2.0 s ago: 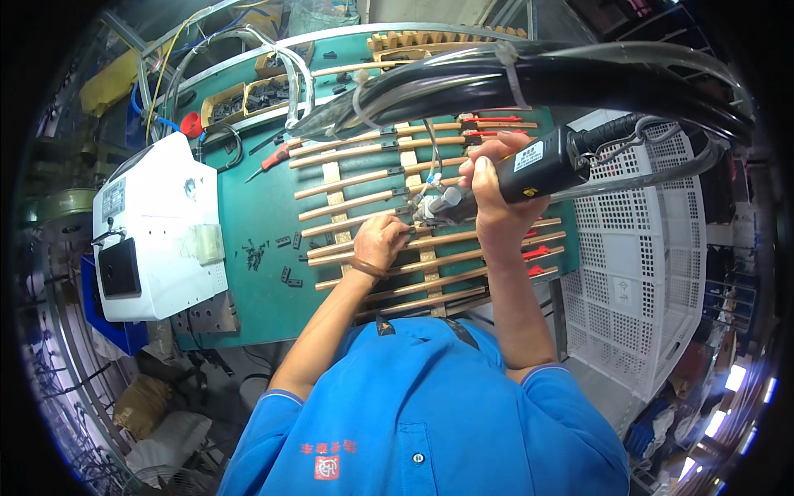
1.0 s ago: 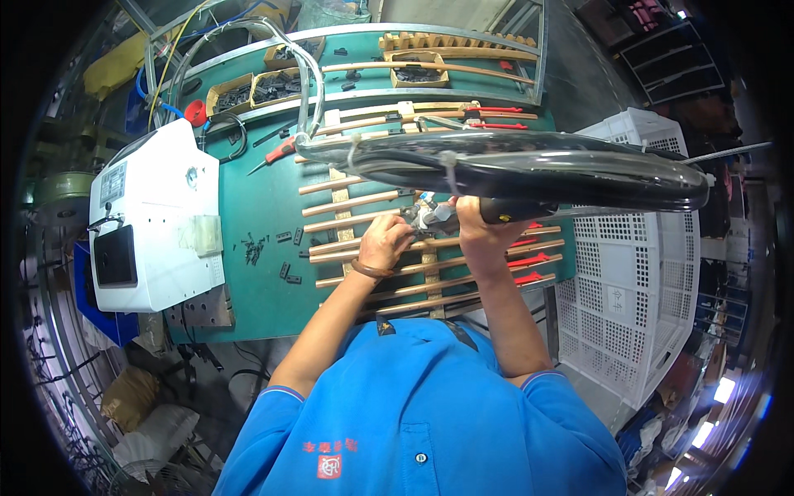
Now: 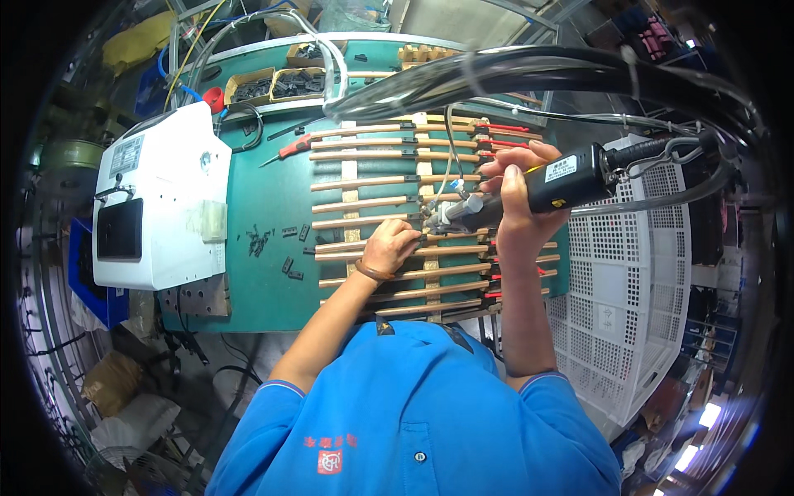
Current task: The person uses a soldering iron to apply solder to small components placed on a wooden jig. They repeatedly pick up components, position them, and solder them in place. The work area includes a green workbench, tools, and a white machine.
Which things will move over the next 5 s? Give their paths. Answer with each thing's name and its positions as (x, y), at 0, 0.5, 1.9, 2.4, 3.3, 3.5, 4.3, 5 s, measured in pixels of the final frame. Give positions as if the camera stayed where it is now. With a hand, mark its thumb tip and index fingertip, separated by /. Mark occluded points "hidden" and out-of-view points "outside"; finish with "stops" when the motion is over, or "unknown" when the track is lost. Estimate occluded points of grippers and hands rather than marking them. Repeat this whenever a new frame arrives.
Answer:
black electric screwdriver with hoses: (546, 186) (524, 208) (519, 210) (518, 209) (509, 196) (506, 199) (570, 195) (560, 208)
left hand: (414, 244)/(416, 235) (413, 244)/(417, 235) (414, 245)/(416, 236) (414, 245)/(415, 235) (416, 243)/(415, 234) (416, 242)/(414, 234) (411, 244)/(411, 236) (294, 262)/(286, 256)
right hand: (509, 170)/(530, 143) (486, 194)/(512, 171) (485, 194)/(506, 173) (482, 194)/(503, 173) (468, 187)/(486, 173) (464, 189)/(484, 176) (537, 176)/(557, 151) (533, 188)/(552, 156)

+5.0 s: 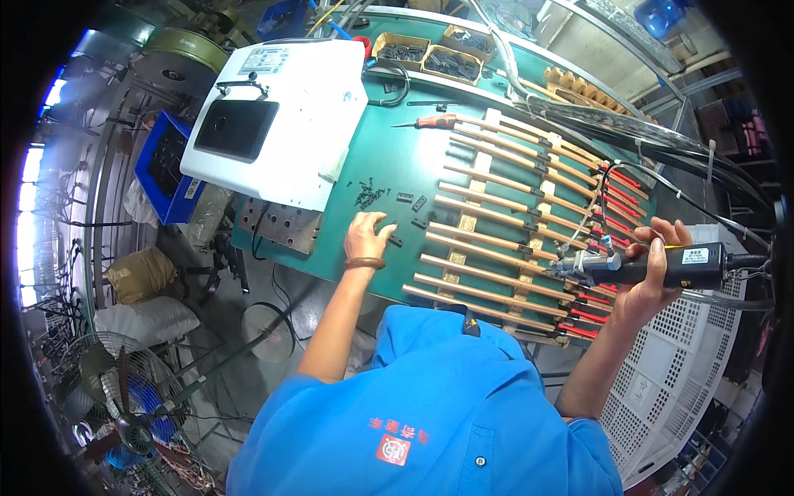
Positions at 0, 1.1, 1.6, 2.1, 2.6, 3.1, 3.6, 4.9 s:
black electric screwdriver with hoses: (670, 265) (661, 251) (657, 262) (655, 269) (653, 273) (662, 278) (660, 280) (623, 276)
small black plastic clip: (382, 232) hidden hidden hidden hidden (495, 258) (507, 260) hidden
left hand: (398, 227)/(392, 219) (433, 206)/(429, 197) (500, 263)/(500, 252) (509, 264)/(511, 257) (504, 260)/(504, 255) (496, 256)/(506, 250) (506, 269)/(517, 249) (513, 270)/(516, 264)
right hand: (657, 241)/(676, 220) (637, 225)/(657, 208) (630, 239)/(650, 218) (629, 245)/(651, 224) (623, 249)/(650, 227) (638, 255)/(660, 237) (637, 257)/(660, 240) (601, 250)/(625, 242)

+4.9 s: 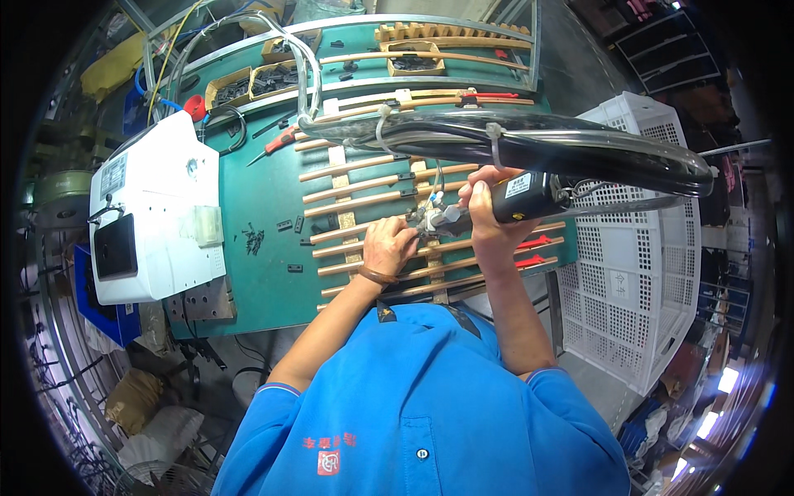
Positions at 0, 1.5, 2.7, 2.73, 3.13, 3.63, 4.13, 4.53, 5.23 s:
black electric screwdriver with hoses: (511, 201) (493, 218) (602, 211) (599, 208) (588, 198) (576, 203) (568, 200) (569, 217) (559, 222)
small black plastic clip: (284, 224) (284, 224) (284, 224) (284, 224) (284, 224) (284, 224) (288, 223) (361, 250) hidden
left hand: (414, 241)/(414, 234) (415, 241)/(411, 232) (274, 222)/(267, 219) (259, 221)/(251, 218) (262, 211)/(260, 208) (346, 252)/(344, 244) (291, 225)/(285, 214) (358, 252)/(363, 232) (419, 260)/(419, 252)
right hand: (472, 186)/(495, 164) (444, 212)/(457, 192) (569, 187)/(593, 158) (566, 187)/(589, 157) (551, 177)/(572, 149) (535, 183)/(556, 145) (531, 183)/(550, 149) (528, 199)/(551, 172) (512, 208)/(540, 184)

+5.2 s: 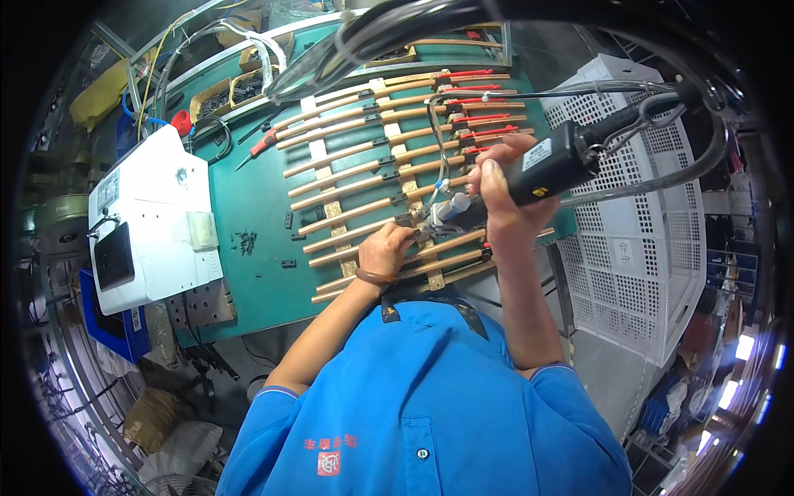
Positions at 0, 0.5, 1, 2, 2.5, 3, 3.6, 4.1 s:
black electric screwdriver with hoses: (533, 174) (501, 182) (502, 187) (490, 196) (473, 210) (565, 156) (546, 173) (541, 186)
small black plastic clip: (289, 263) (289, 263) (289, 263) (289, 263) (289, 263) (289, 263) (287, 261) (402, 261)
left hand: (409, 243)/(409, 235) (404, 242)/(403, 233) (407, 242)/(406, 235) (407, 242)/(404, 235) (408, 241)/(404, 235) (393, 247)/(386, 230) (291, 267)/(285, 263) (396, 262)/(394, 258)
right hand: (482, 167)/(507, 138) (453, 177)/(477, 148) (452, 181)/(478, 154) (443, 188)/(468, 164) (423, 211)/(427, 204) (519, 134)/(549, 103) (500, 159)/(518, 133) (495, 180)/(514, 150)

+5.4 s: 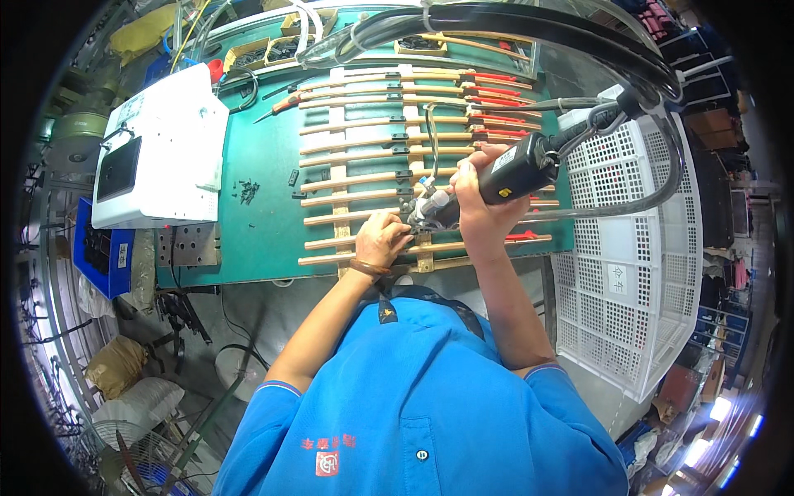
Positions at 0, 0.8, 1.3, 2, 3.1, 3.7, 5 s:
black electric screwdriver with hoses: (506, 177) (482, 193) (479, 192) (473, 194) (503, 169) (568, 165) (536, 190)
small black plastic clip: (293, 177) (293, 177) (293, 177) (293, 177) (293, 177) (293, 177) (407, 247)
left hand: (408, 237)/(406, 229) (406, 239)/(402, 229) (407, 238)/(402, 229) (409, 236)/(404, 226) (406, 237)/(403, 223) (289, 180)/(283, 175) (405, 254)/(409, 234)
right hand: (458, 171)/(484, 148) (437, 186)/(460, 168) (433, 187)/(453, 170) (424, 189)/(445, 175) (462, 154)/(481, 138) (529, 145)/(548, 121) (490, 186)/(511, 161)

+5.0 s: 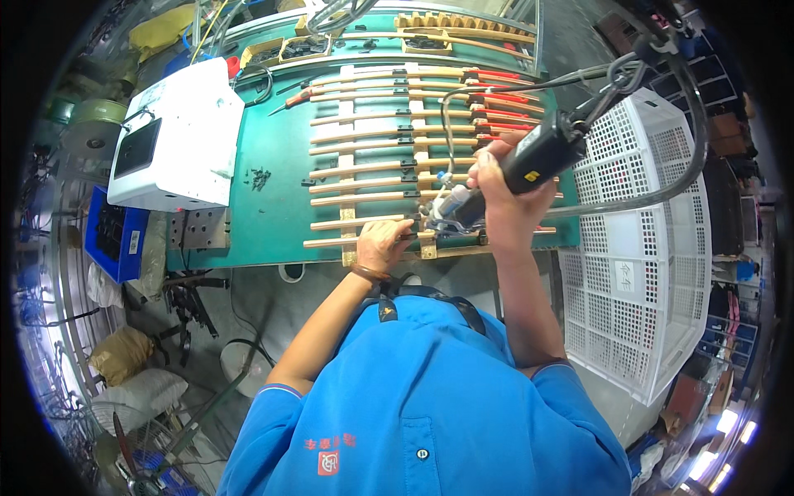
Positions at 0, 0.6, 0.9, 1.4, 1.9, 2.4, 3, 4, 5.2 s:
black electric screwdriver with hoses: (527, 161) (494, 175) (494, 181) (490, 181) (485, 185) (479, 187) (475, 192) (464, 199) (530, 148)
left hand: (408, 242)/(412, 221) (404, 244)/(405, 230) (403, 243)/(404, 231) (402, 245)/(403, 232) (404, 245)/(404, 234) (404, 244)/(403, 235) (404, 244)/(403, 236) (404, 244)/(400, 231) (398, 248)/(398, 225)
right hand: (482, 159)/(502, 135) (447, 171)/(470, 153) (447, 178)/(470, 159) (442, 179)/(464, 160) (435, 184)/(455, 165) (432, 184)/(447, 168) (427, 190)/(450, 171) (418, 197)/(436, 179) (492, 129)/(511, 105)

